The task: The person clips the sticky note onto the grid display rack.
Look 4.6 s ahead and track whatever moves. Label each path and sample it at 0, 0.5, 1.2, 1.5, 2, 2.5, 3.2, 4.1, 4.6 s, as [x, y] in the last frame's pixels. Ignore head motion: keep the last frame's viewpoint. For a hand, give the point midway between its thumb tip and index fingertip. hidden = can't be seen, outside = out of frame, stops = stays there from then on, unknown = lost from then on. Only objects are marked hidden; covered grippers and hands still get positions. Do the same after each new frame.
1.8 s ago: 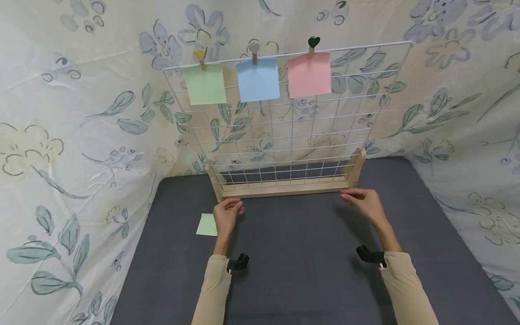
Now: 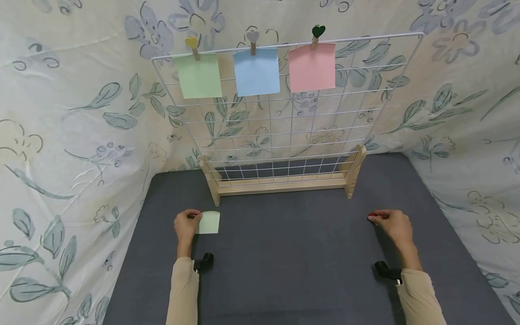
light green sticky note: [209, 222] [213, 218] [235, 206] [253, 200] [281, 195] [305, 183] [328, 165] [361, 126] [376, 96]
wooden clothespin with red heart: [372, 218] [371, 216] [363, 200] [357, 194] [350, 186] [349, 179] [359, 159] [384, 113] [395, 93]
left hand: [200, 214] [202, 214] [224, 201] [242, 196] [270, 189] [296, 175] [319, 156] [347, 113] [356, 83]
right hand: [375, 217] [373, 214] [364, 197] [358, 192] [352, 184] [350, 175] [362, 156] [388, 106] [398, 87]

